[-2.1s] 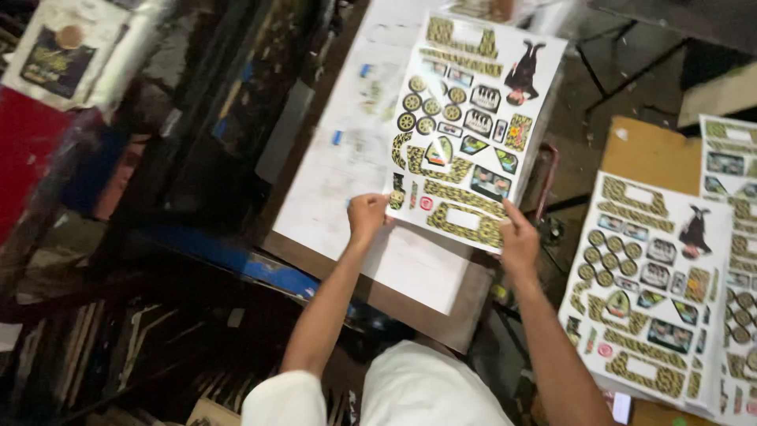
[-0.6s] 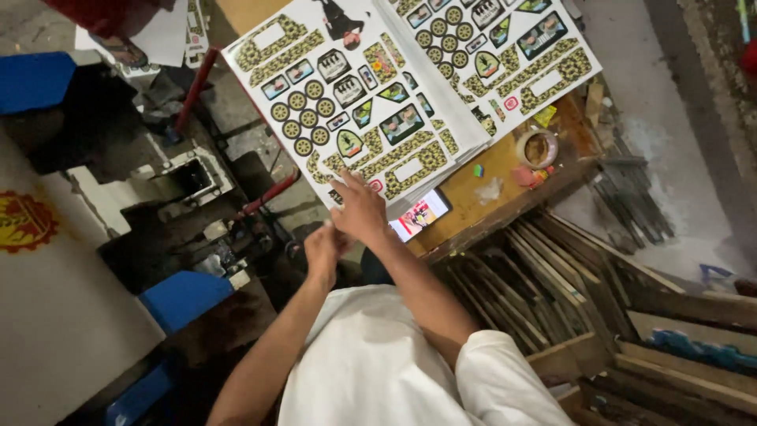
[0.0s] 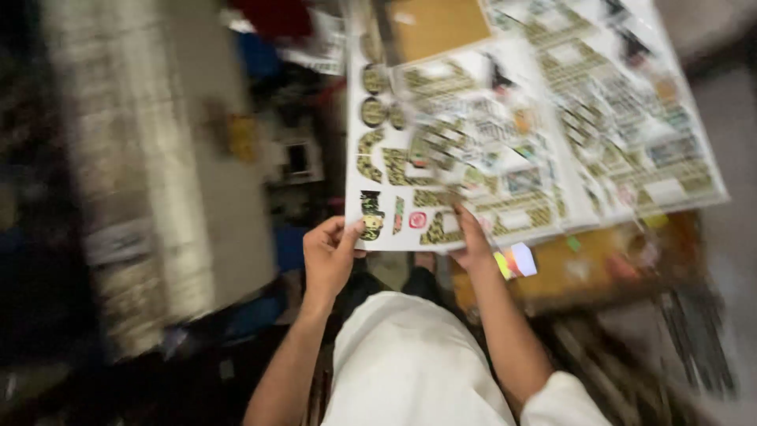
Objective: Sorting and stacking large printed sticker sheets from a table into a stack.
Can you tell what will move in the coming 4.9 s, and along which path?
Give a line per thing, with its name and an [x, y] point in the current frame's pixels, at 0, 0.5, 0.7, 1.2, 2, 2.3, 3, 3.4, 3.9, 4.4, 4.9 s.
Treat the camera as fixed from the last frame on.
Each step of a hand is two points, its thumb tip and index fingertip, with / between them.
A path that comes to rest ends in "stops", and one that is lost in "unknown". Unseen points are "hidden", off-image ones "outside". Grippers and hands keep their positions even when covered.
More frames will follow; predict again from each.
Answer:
camouflage printed sticker sheet: [402, 124] [202, 133] [197, 123] hidden hidden hidden outside hidden hidden hidden hidden
camouflage printed sticker sheet: [491, 144] [491, 144] [491, 144] [491, 144] [433, 125] [443, 125] [220, 122] [162, 150] stops
camouflage printed sticker sheet: hidden hidden hidden hidden hidden hidden [470, 187] [470, 187] [461, 122] [495, 122] [460, 121]
left hand: [358, 221]/[362, 217] [176, 212]/[179, 214] [179, 210]/[177, 220] [235, 298]/[246, 297] [389, 248]/[388, 239] [423, 200]/[422, 195] [193, 207]/[193, 214] [128, 240]/[132, 241] [377, 248]/[378, 241] [406, 229]/[409, 220] [375, 208]/[379, 198]
right hand: [457, 215]/[447, 197] [284, 192]/[284, 163] [278, 192]/[272, 169] [419, 203]/[434, 174] [391, 222]/[398, 187] [489, 196]/[516, 176] [294, 187]/[302, 150] [309, 214]/[298, 190] [401, 227]/[412, 183] [402, 214]/[416, 180] [453, 204]/[453, 182]

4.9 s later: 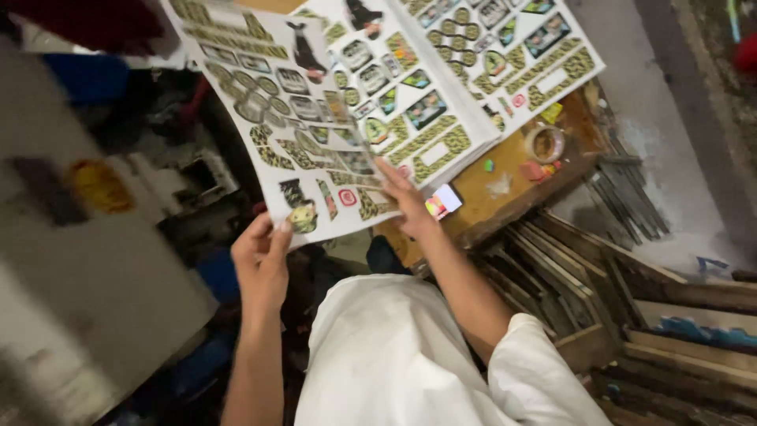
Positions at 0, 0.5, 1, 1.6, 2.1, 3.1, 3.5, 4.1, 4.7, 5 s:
camouflage printed sticker sheet: [296, 118] outside outside outside outside outside hidden hidden hidden hidden
camouflage printed sticker sheet: [396, 95] [396, 95] [396, 95] [396, 95] [361, 104] outside outside stops
camouflage printed sticker sheet: hidden hidden hidden hidden hidden [346, 184] [346, 184] [319, 121] [322, 146] [216, 215]
left hand: [286, 225]/[290, 211] [117, 289]/[125, 291] [35, 354]/[16, 341] [339, 268]/[337, 258] [362, 221]/[364, 218] [82, 320]/[90, 324] [35, 372]/[39, 367] [340, 256]/[342, 248] [306, 230]/[311, 219] [245, 301]/[260, 292]
right hand: [383, 186]/[377, 163] [209, 232]/[199, 205] [209, 234]/[182, 223] [340, 234]/[334, 193] [347, 216]/[344, 182] [189, 268]/[177, 240] [262, 238]/[248, 223] [335, 224]/[329, 192] [404, 202]/[424, 171] [353, 226]/[339, 204]

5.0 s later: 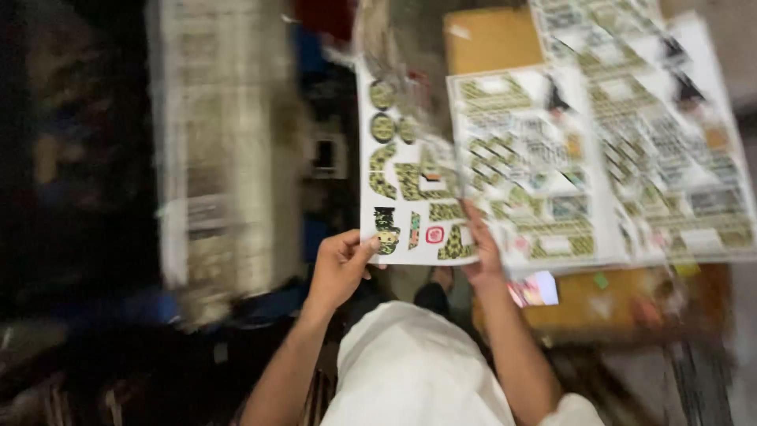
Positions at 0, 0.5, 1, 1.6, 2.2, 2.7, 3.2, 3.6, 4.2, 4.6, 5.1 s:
camouflage printed sticker sheet: [412, 148] [241, 143] [157, 122] [157, 122] [157, 122] [157, 122] hidden hidden hidden hidden hidden
camouflage printed sticker sheet: [526, 166] [526, 166] [526, 166] [526, 166] [462, 141] [281, 113] [214, 119] hidden hidden hidden [151, 121]
camouflage printed sticker sheet: hidden hidden hidden hidden hidden [462, 175] [462, 175] [462, 175] [465, 131] [453, 150] [278, 116]
left hand: [372, 236]/[382, 236] [213, 198]/[209, 203] [171, 239]/[165, 227] [423, 255]/[425, 246] [431, 204]/[431, 189] [239, 214]/[250, 220] [152, 199]/[155, 199] [224, 276]/[234, 280] [403, 237]/[406, 236] [394, 210]/[398, 199] [247, 223]/[260, 222]
right hand: [469, 224]/[462, 200] [322, 206]/[327, 178] [380, 219]/[372, 196] [438, 228]/[449, 202] [510, 225]/[525, 208] [370, 189]/[367, 168] [286, 204]/[284, 181] [409, 223]/[423, 197] [413, 216]/[418, 196] [480, 229]/[497, 212] [386, 195]/[379, 169]

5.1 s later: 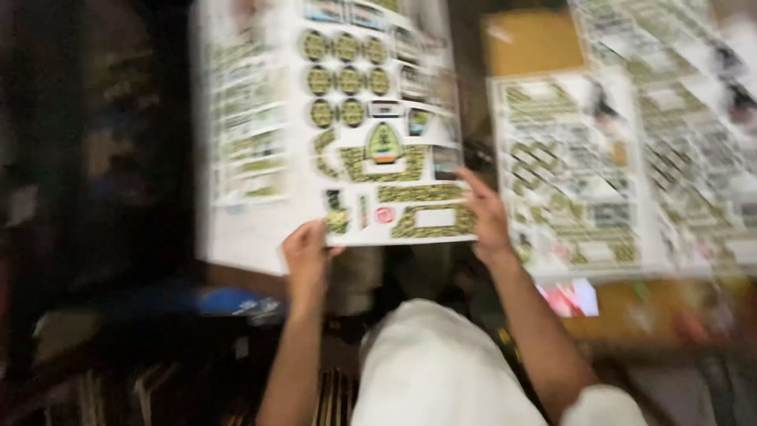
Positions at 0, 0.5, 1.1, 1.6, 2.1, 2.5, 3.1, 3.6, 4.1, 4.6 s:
camouflage printed sticker sheet: [378, 112] [298, 123] hidden hidden hidden [279, 96] hidden hidden hidden hidden
camouflage printed sticker sheet: [565, 172] [565, 172] [565, 172] [557, 137] [560, 150] [404, 105] [287, 113] hidden hidden hidden
camouflage printed sticker sheet: hidden hidden hidden hidden hidden [576, 188] [576, 188] [576, 188] [588, 177] [568, 169]
left hand: [324, 220]/[335, 220] [229, 188]/[230, 189] [420, 291]/[422, 279] [489, 246]/[488, 240] [475, 203]/[473, 189] [336, 206]/[344, 209] [250, 200]/[250, 207] [429, 266]/[431, 260] [493, 271]/[492, 262] [514, 238]/[515, 225]
right hand: [466, 201]/[459, 173] [365, 191]/[368, 164] [494, 235]/[520, 206] [499, 220]/[525, 194] [563, 232]/[584, 219] [468, 194]/[465, 174] [393, 194]/[386, 184] [496, 261]/[507, 240] [527, 282]/[532, 273] [577, 249]/[592, 243]

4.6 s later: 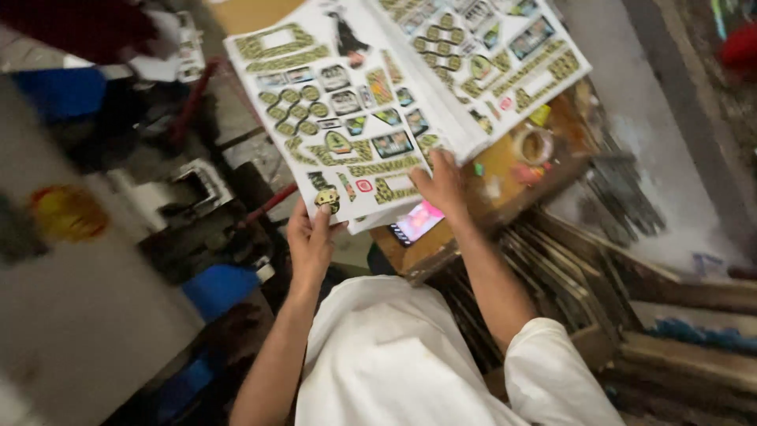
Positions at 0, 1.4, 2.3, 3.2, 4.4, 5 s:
camouflage printed sticker sheet: [331, 112] hidden hidden outside hidden hidden
camouflage printed sticker sheet: hidden [366, 98] [348, 99] [115, 177] hidden hidden
camouflage printed sticker sheet: hidden hidden hidden [400, 155] [389, 71] [375, 100]
left hand: [328, 206]/[328, 190] [293, 290]/[295, 278] [343, 195]/[343, 184] [122, 267]/[126, 271] [372, 199]/[374, 201] [358, 200]/[359, 190]
right hand: [414, 171]/[425, 157] [350, 210]/[358, 172] [443, 163]/[452, 157] [228, 214]/[217, 184] [426, 218]/[426, 207] [460, 178]/[475, 155]

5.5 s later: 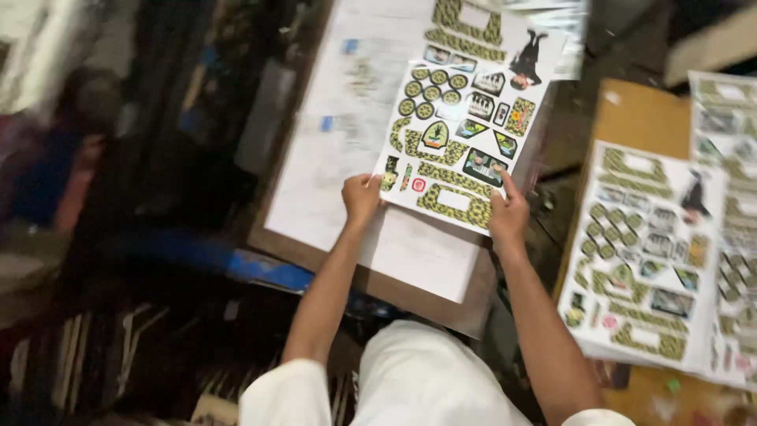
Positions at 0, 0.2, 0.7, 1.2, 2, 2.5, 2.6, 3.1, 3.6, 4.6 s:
camouflage printed sticker sheet: [467, 112] [405, 105] [552, 6] [552, 6] [552, 6] [552, 6] [552, 6] [552, 6] hidden hidden
camouflage printed sticker sheet: [639, 254] [639, 254] [639, 254] [650, 236] [632, 186] [444, 129] [411, 130] [312, 129] hidden hidden
camouflage printed sticker sheet: hidden hidden hidden hidden [647, 250] [647, 250] [647, 250] [647, 250] [647, 250] [597, 159]
left hand: [378, 176]/[381, 182] [334, 161]/[330, 165] [334, 240]/[338, 232] [481, 294]/[483, 292] [525, 225]/[529, 214] [362, 177]/[360, 180] [343, 177]/[341, 181] [404, 257]/[412, 231] [531, 269]/[522, 273] [551, 204]/[549, 207]
right hand: [493, 194]/[503, 172] [445, 180]/[453, 159] [529, 287]/[556, 259] [521, 288]/[532, 267] [574, 272]/[572, 259] [465, 196]/[486, 170] [447, 198]/[467, 173] [480, 268]/[483, 248] [523, 330]/[526, 326] [600, 255]/[603, 240]

